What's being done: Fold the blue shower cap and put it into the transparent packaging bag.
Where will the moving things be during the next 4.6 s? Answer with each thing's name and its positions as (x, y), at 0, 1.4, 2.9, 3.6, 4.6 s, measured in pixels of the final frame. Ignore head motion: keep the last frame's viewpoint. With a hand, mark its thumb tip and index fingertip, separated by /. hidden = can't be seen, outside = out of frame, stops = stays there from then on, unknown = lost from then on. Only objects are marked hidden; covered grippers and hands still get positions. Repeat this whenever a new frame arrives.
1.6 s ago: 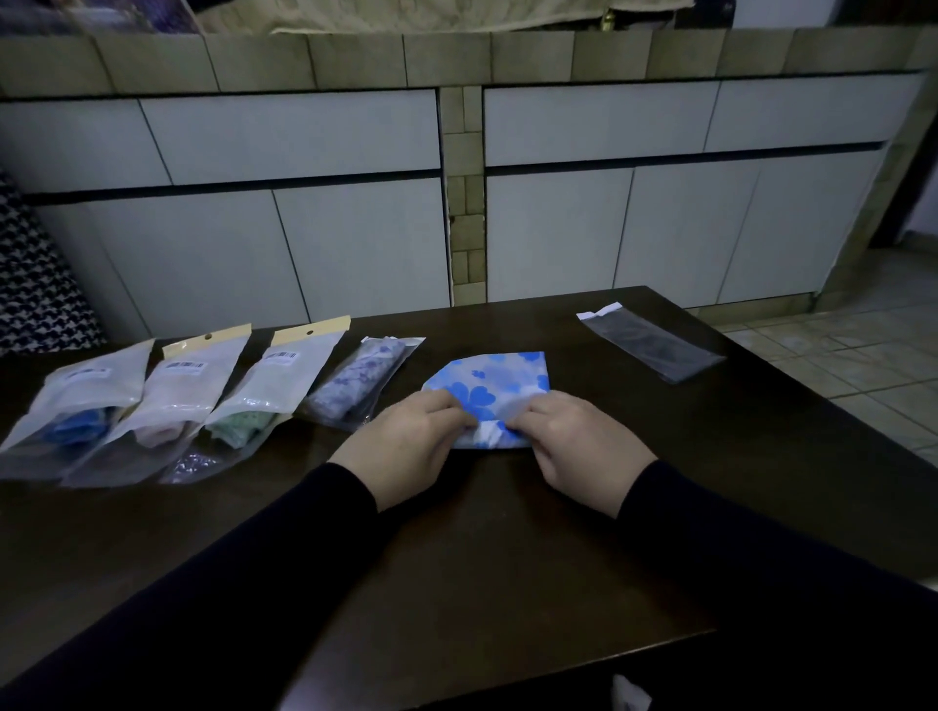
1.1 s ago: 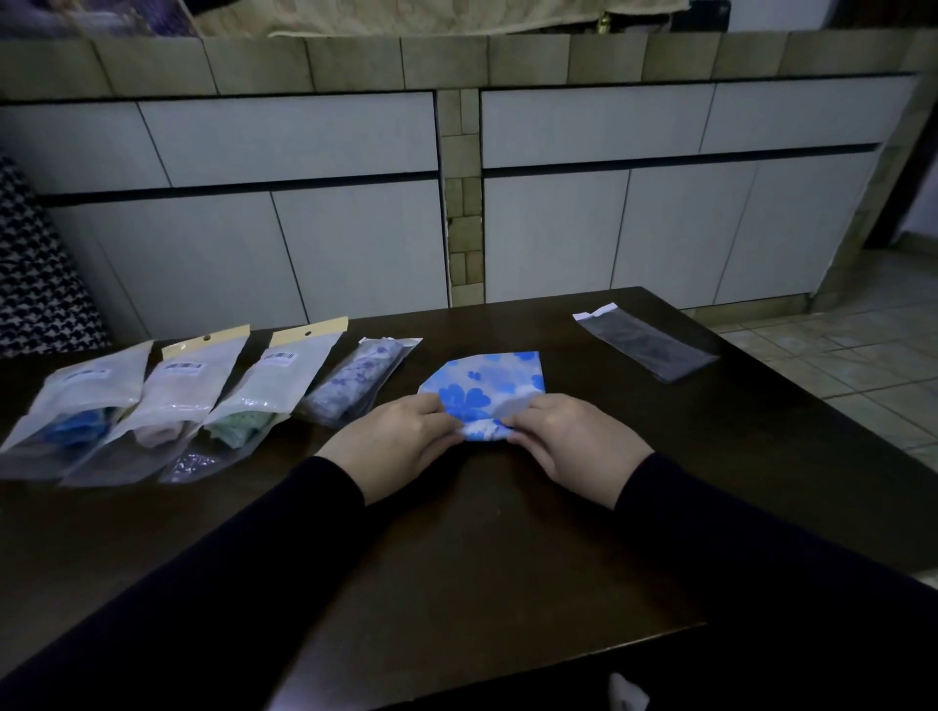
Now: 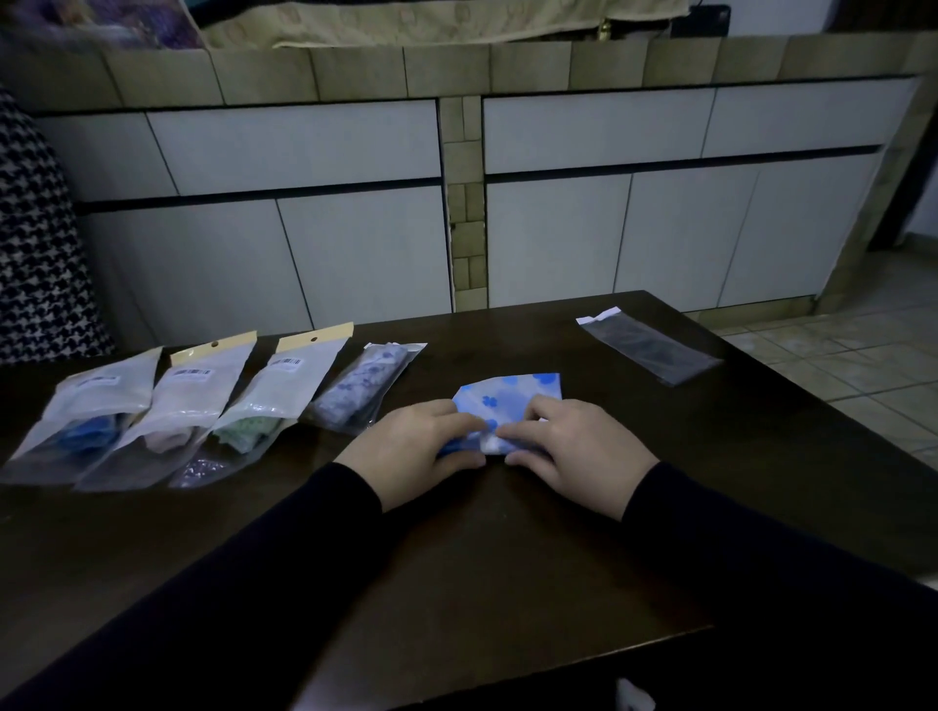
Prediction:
blue floral shower cap: (501, 410) (508, 430) (508, 445) (518, 448) (511, 442)
left hand: (485, 453)/(492, 423) (468, 450)/(504, 427) (503, 454)/(495, 429) (504, 436)/(523, 413) (487, 444)/(497, 420)
right hand: (501, 447)/(488, 420) (529, 442)/(501, 419) (521, 431)/(520, 425) (528, 438)/(526, 433) (535, 446)/(514, 418)

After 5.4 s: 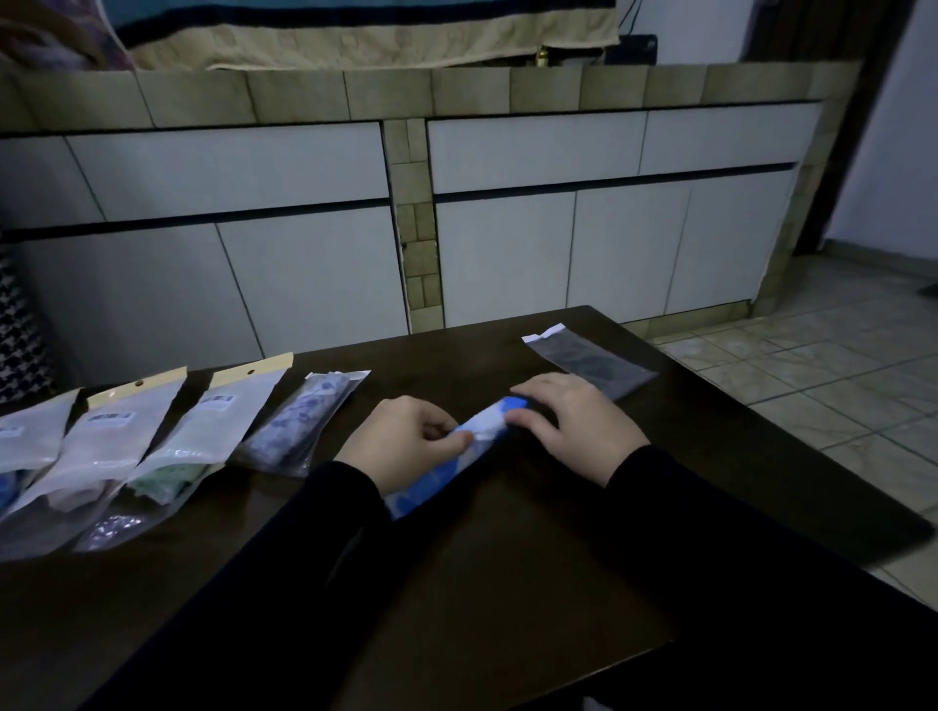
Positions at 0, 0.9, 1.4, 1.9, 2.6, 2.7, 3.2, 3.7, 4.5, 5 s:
blue floral shower cap: (457, 453) (421, 408) (425, 419) (426, 431) (356, 457) (356, 458) (353, 486) (358, 491) (368, 481) (369, 483)
transparent packaging bag: (589, 362) (499, 389) (457, 459) (454, 476) (450, 414) (450, 411) (441, 410) (414, 422) (453, 414) (450, 410)
left hand: (472, 429)/(465, 437) (422, 378)/(424, 380) (431, 395)/(432, 396) (425, 404)/(433, 377) (354, 428)/(392, 411) (357, 427)/(394, 410) (351, 458)/(391, 454) (351, 457)/(396, 461) (353, 486)/(404, 444) (356, 485)/(409, 444)
right hand: (509, 409)/(506, 381) (496, 388)/(485, 383) (492, 423)/(480, 385) (487, 475)/(476, 499) (435, 450)/(439, 450) (428, 453)/(434, 450) (427, 445)/(424, 434) (419, 448)/(413, 434) (414, 473)/(408, 430) (424, 446)/(422, 452)

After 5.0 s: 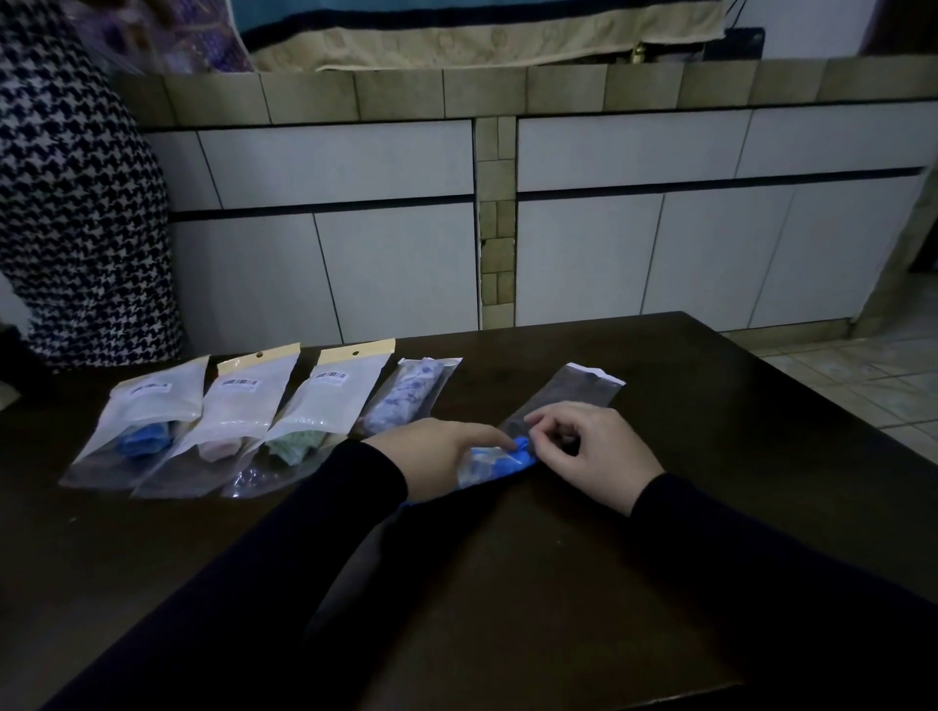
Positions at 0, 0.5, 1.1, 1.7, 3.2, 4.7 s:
blue floral shower cap: (478, 468) (469, 452) (509, 463) (507, 466) (545, 434) (537, 391)
transparent packaging bag: (557, 405) (576, 410) (596, 425) (618, 429) (552, 429) (533, 393)
left hand: (469, 468)/(516, 434) (468, 426)/(482, 431) (491, 436)/(489, 427) (445, 446)/(439, 427) (481, 434)/(491, 420) (523, 423)/(494, 396)
right hand: (531, 437)/(528, 443) (522, 450)/(503, 406) (518, 456)/(505, 419) (528, 453)/(520, 414) (533, 437)/(522, 408) (544, 420)/(569, 400)

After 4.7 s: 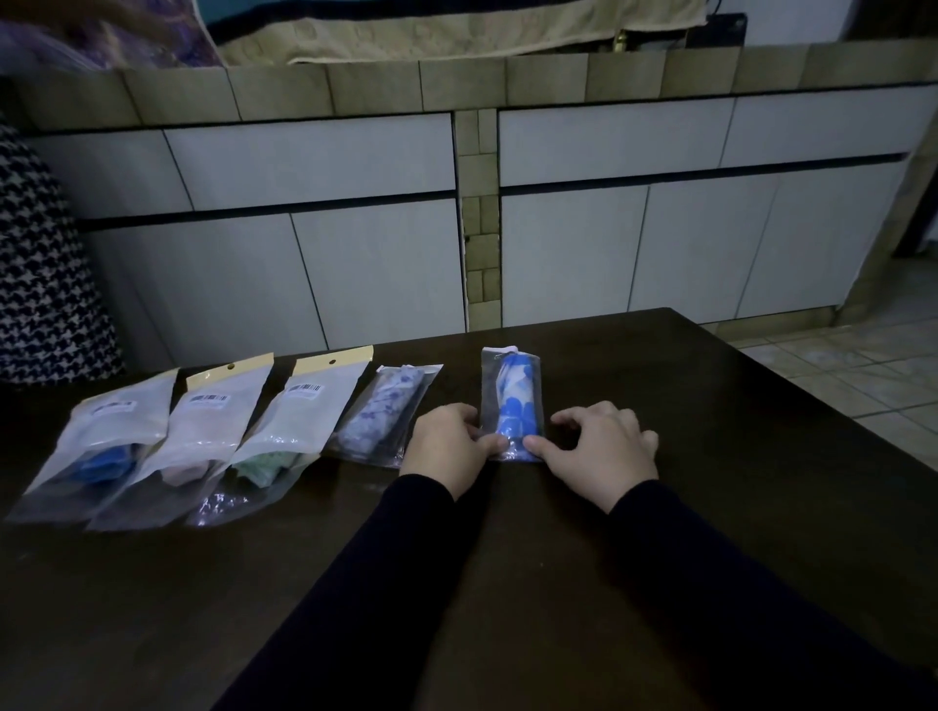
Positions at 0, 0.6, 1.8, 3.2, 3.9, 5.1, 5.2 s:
blue floral shower cap: (514, 406) (508, 371) (489, 411) stops
transparent packaging bag: (513, 406) (511, 367) (502, 415) stops
packaged purple shower cap: (381, 415) (381, 415) (380, 409) (404, 414) (401, 389) (426, 358) (419, 360)
left hand: (506, 433)/(475, 404) (529, 424)/(533, 400) (343, 425)/(356, 412) (408, 434)/(396, 441) (404, 430)/(383, 412) (403, 396)/(390, 375) (406, 400)/(389, 380)
right hand: (526, 431)/(553, 407) (512, 385)/(509, 407) (376, 472)/(368, 438) (419, 441)/(436, 445) (424, 427)/(436, 375) (441, 390)/(432, 380) (439, 394)/(428, 381)

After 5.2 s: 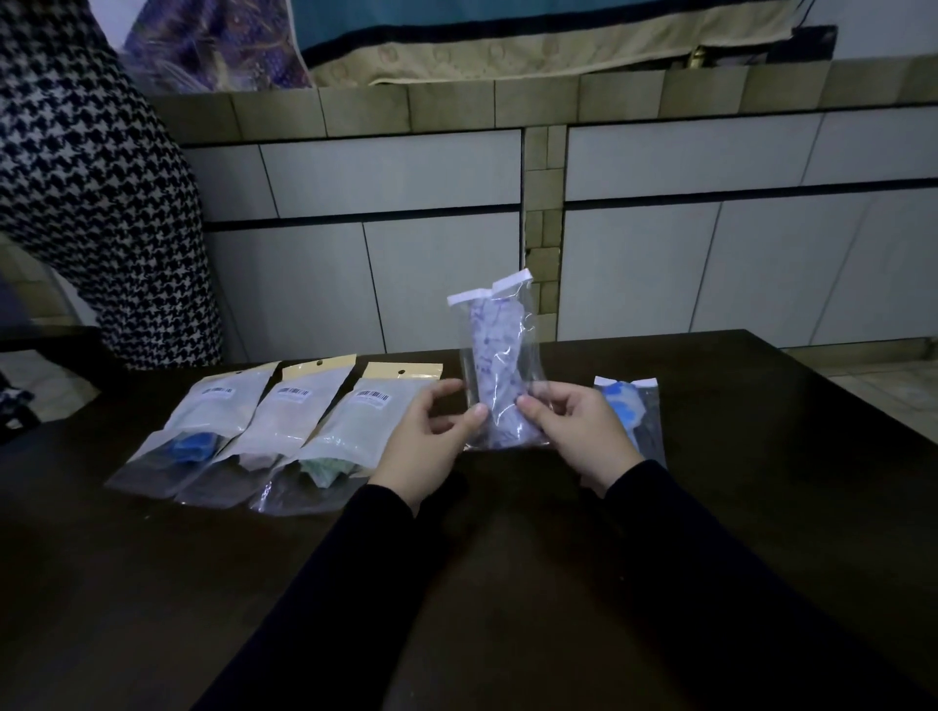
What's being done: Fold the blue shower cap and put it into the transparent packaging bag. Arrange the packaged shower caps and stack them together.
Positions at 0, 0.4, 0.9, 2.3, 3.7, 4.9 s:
blue floral shower cap: (624, 415) (628, 426) (611, 434) stops
transparent packaging bag: (633, 422) (627, 432) (615, 434) stops
packaged purple shower cap: (501, 367) (531, 409) (559, 429) (548, 423) stops
packaged green shower cap: (349, 437) (349, 437) (349, 437) (343, 437) (386, 428) (395, 434)
left hand: (488, 404)/(468, 384) (512, 430)/(504, 418) (578, 466)/(551, 420) (280, 513)/(317, 477) (346, 474)/(358, 470) (355, 439)/(351, 453)
right hand: (518, 401)/(508, 388) (607, 413)/(615, 390) (608, 440)/(605, 410) (361, 480)/(360, 477) (421, 473)/(424, 474) (430, 435)/(445, 455)

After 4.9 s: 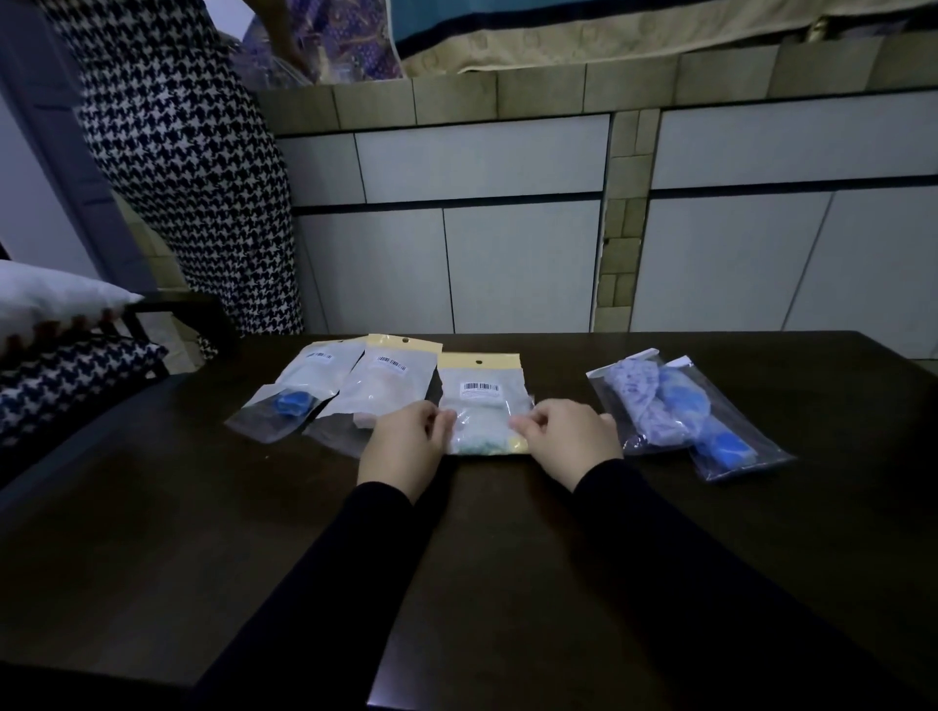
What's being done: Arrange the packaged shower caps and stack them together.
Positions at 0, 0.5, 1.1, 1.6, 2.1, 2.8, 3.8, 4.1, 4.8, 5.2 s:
blue floral shower cap: (703, 421) (703, 421) (703, 421) (703, 421) (703, 421) (707, 386) (728, 424) stops
transparent packaging bag: (712, 422) (712, 422) (712, 422) (712, 422) (712, 422) (720, 395) (736, 425) stops
packaged purple shower cap: (643, 402) (643, 402) (643, 402) (643, 402) (643, 402) (656, 400) (672, 405) stops
packaged green shower cap: (484, 405) (478, 401) (460, 376) (476, 335) (502, 355) (584, 400) (600, 406) stops
packaged pink shower cap: (375, 390) (375, 390) (375, 390) (375, 390) (375, 390) (375, 390) (383, 390) (377, 389) (420, 404) (422, 401)
left hand: (446, 406)/(440, 420) (455, 412)/(434, 399) (458, 386)/(464, 385) (470, 387)/(474, 367) (467, 393)/(471, 400) (608, 447)/(587, 393) (340, 444)/(369, 418) (302, 444)/(334, 424) (385, 428)/(395, 428) (386, 403)/(397, 413)
right hand: (515, 409)/(527, 430) (515, 414)/(536, 390) (460, 416)/(480, 399) (515, 370)/(509, 371) (537, 385)/(533, 386) (670, 403)/(664, 389) (433, 444)/(415, 418) (387, 430)/(378, 433) (457, 416)/(452, 426) (444, 418)/(453, 418)

